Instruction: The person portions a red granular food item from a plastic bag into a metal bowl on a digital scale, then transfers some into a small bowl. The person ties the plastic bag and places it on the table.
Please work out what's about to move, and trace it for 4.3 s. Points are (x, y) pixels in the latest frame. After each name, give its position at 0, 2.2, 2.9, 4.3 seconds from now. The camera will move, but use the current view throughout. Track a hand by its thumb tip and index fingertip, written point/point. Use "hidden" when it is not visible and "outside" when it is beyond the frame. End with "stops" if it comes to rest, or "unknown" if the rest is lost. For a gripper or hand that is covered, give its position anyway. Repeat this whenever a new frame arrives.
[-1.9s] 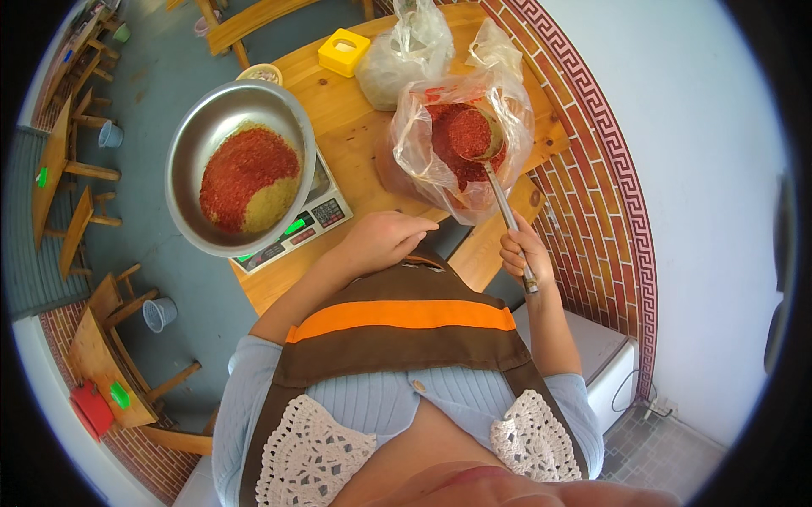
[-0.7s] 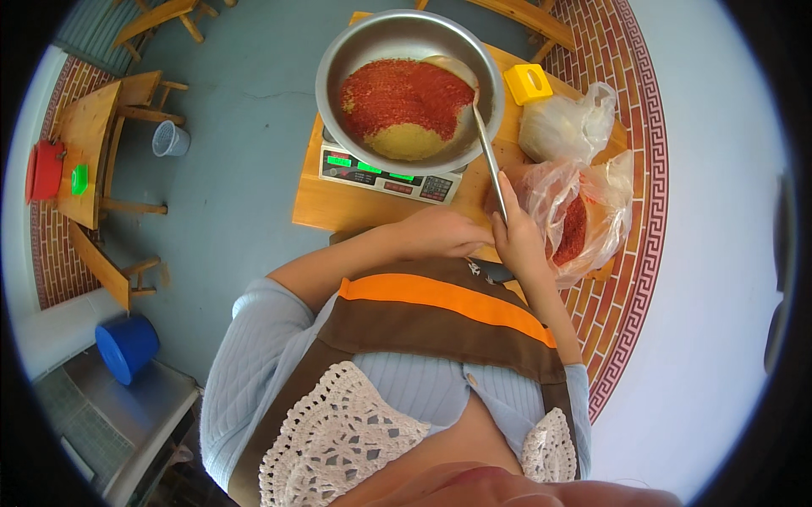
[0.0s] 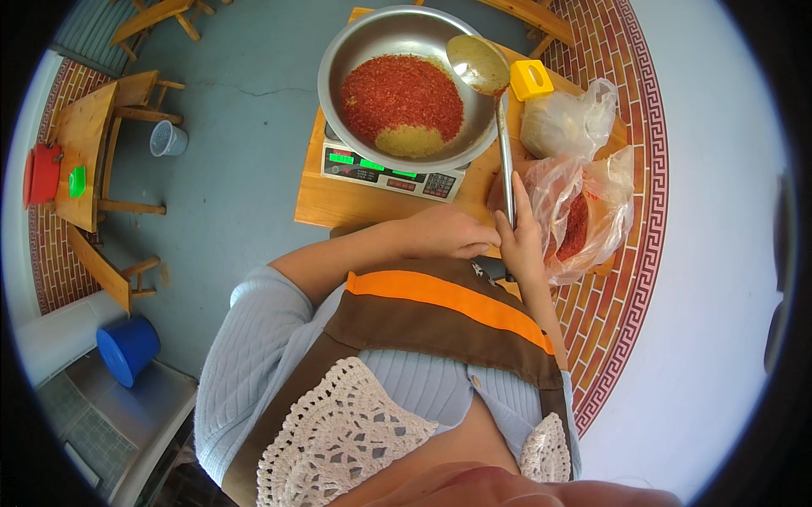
long-handled metal ladle: (501, 120) (475, 132) (483, 132) (572, 268)
left hand: (482, 253)/(488, 246) (453, 58)/(435, 44) outside (424, 60)/(434, 65)
right hand: (501, 213)/(519, 171) (476, 184)/(482, 153) (513, 197)/(503, 164) (548, 316)/(567, 297)

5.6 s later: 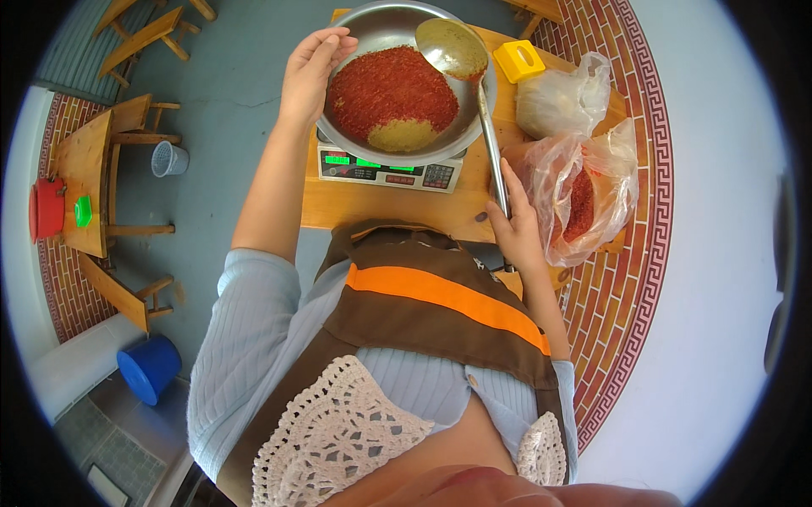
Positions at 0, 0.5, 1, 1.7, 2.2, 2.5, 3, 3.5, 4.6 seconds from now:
long-handled metal ladle: (483, 112) (479, 122) (432, 92) (401, 69) (427, 122) (427, 122) hidden hidden hidden
left hand: (333, 38)/(347, 32) (341, 43)/(354, 39) (336, 56)/(347, 48) (318, 40)/(351, 31) (284, 108)/(301, 79) (187, 252)/(192, 231) (170, 379)/(167, 370) (176, 435)/(173, 430) outside
right hand: (491, 207)/(503, 164) (488, 213)/(499, 169) (481, 178)/(470, 142) (431, 121)/(420, 89) (376, 77)/(359, 44) (243, 220)/(224, 199) (186, 296)/(180, 292) (168, 382)/(168, 383) (215, 491)/(215, 489)

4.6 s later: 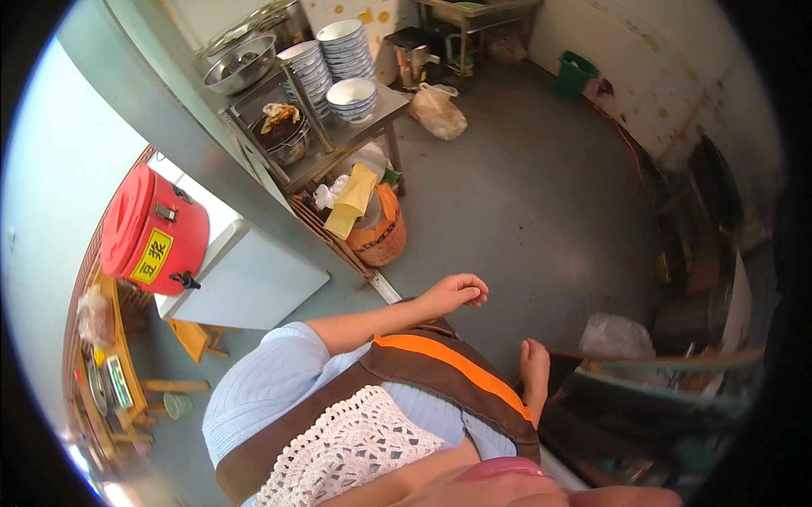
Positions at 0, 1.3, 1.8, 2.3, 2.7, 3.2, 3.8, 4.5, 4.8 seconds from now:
round metal plate lid: hidden (248, 20) (248, 20) (233, 35) (223, 29) (205, 44) (212, 59) stops
left hand: (477, 291)/(484, 294) (474, 100)/(477, 101) (405, 114)/(405, 112) (378, 141)/(375, 140) (371, 132)/(368, 132) (381, 134)/(377, 137) (380, 126)/(377, 129) (380, 123)/(377, 125) (385, 121)/(381, 124)
right hand: (526, 342)/(529, 340) (492, 82)/(488, 90) (342, 11)/(341, 21) (252, 29)/(255, 41) (242, 22)/(244, 26) (214, 40)/(216, 44) (220, 60)/(226, 67) (238, 44)/(237, 65) (239, 49)/(236, 64)

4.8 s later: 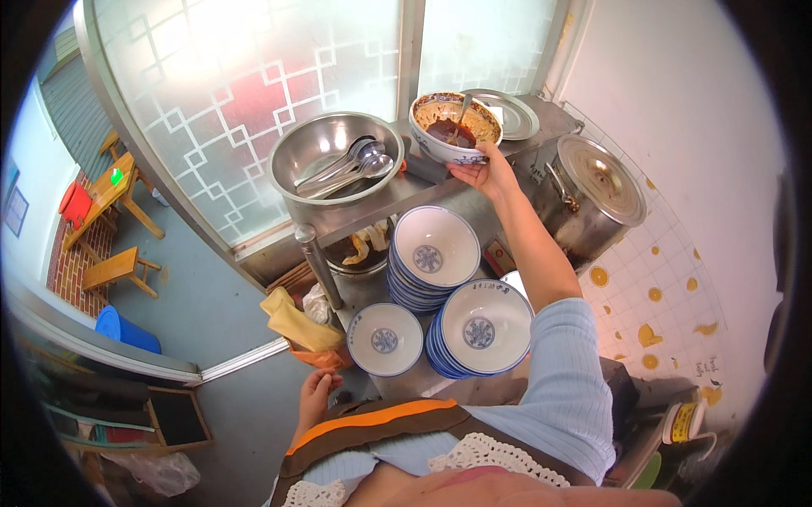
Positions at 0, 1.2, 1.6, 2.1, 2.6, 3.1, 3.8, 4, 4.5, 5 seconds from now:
ceramic bowl of chili paste with spoon: (454, 128) (177, 341) (154, 296) (153, 204) (188, 136) (229, 100) (268, 80) (276, 80) (284, 81) (286, 83)
left hand: (326, 376)/(332, 371) (167, 381)/(173, 349) (147, 330)/(150, 319) (143, 228)/(147, 226) (177, 151)/(184, 151) (206, 113)/(210, 116) (256, 89)/(260, 92) (263, 93)/(265, 96) (266, 106)/(268, 108) (263, 105)/(263, 105)
right hand: (478, 145)/(463, 151) (229, 362)/(231, 350) (182, 310)/(187, 301) (170, 215)/(176, 210) (199, 151)/(205, 150) (235, 111)/(240, 111) (268, 89)/(275, 91) (278, 89)/(281, 91) (289, 90)/(290, 92) (291, 92)/(292, 95)

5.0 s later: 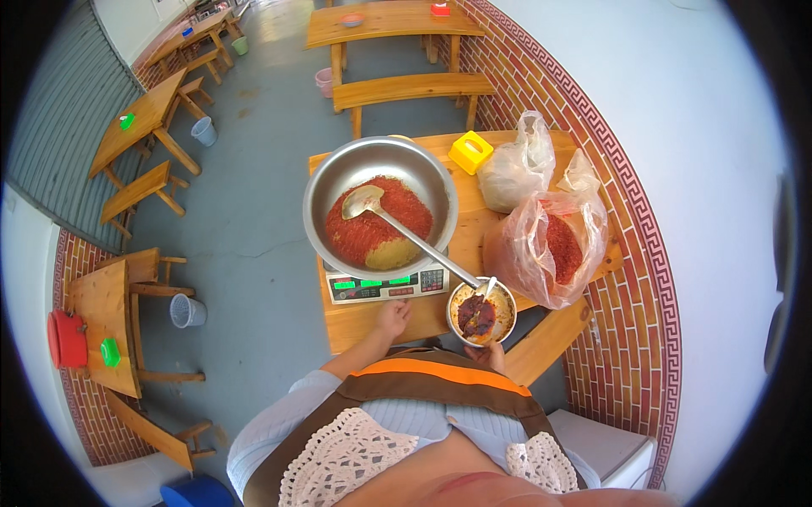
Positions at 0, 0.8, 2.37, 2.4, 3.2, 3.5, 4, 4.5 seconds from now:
long-handled metal ladle: (403, 231) (403, 231) (399, 214) (397, 212) (364, 227) (367, 227) (363, 232) (369, 221)
ceramic bowl of chili paste with spoon: (482, 312) (469, 287) stops
left hand: (401, 304)/(400, 300) (378, 293)/(379, 286) (389, 280)/(401, 275) (391, 273)/(402, 266) (373, 267)/(375, 263) (376, 280)/(378, 276) (373, 297)/(373, 292) (377, 286)/(376, 281)
right hand: (486, 340)/(481, 328) (472, 314)/(465, 309) (410, 282)/(416, 273) (408, 285)/(414, 275) (423, 274)/(422, 271) (449, 224)/(445, 224) (411, 204)/(401, 211) (432, 208)/(417, 212)

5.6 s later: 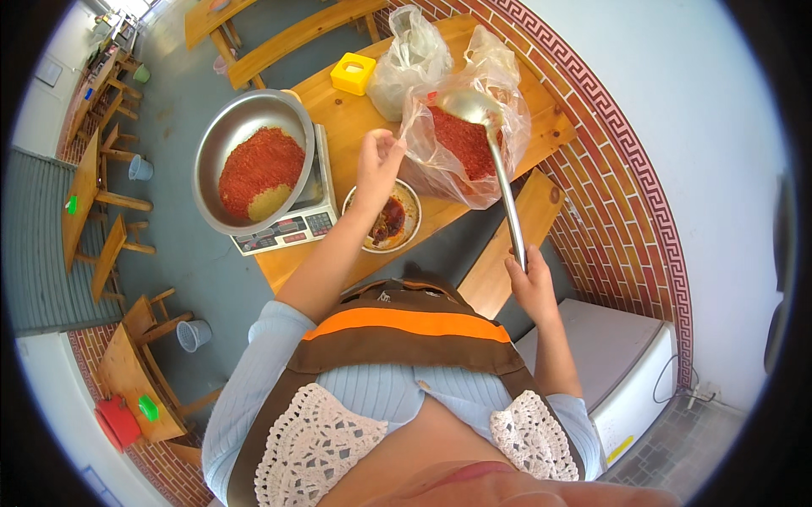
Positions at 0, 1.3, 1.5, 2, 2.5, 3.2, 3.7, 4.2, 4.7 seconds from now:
long-handled metal ladle: (497, 167) (499, 152) (499, 147) (502, 159) (484, 184) (480, 185) (485, 195) (489, 167) (492, 169)
plastic bag of red chili flakes: (463, 142) (463, 142) (465, 140) (471, 136) (465, 132) (467, 131) (478, 126) stops
left hand: (402, 144)/(397, 138) (394, 149)/(404, 161) (412, 143)/(434, 149) (420, 120)/(430, 131) (408, 128)/(425, 141) (457, 131)/(439, 133) (562, 154)/(551, 154) (435, 162)/(430, 154) (433, 156)/(438, 147)
right hand: (508, 262)/(513, 255) (530, 202)/(537, 207) (536, 200)/(541, 192) (515, 198)/(522, 202) (495, 200)/(494, 214) (490, 197)/(486, 210) (479, 199)/(483, 207) (502, 189)/(500, 197) (508, 192)/(506, 201)

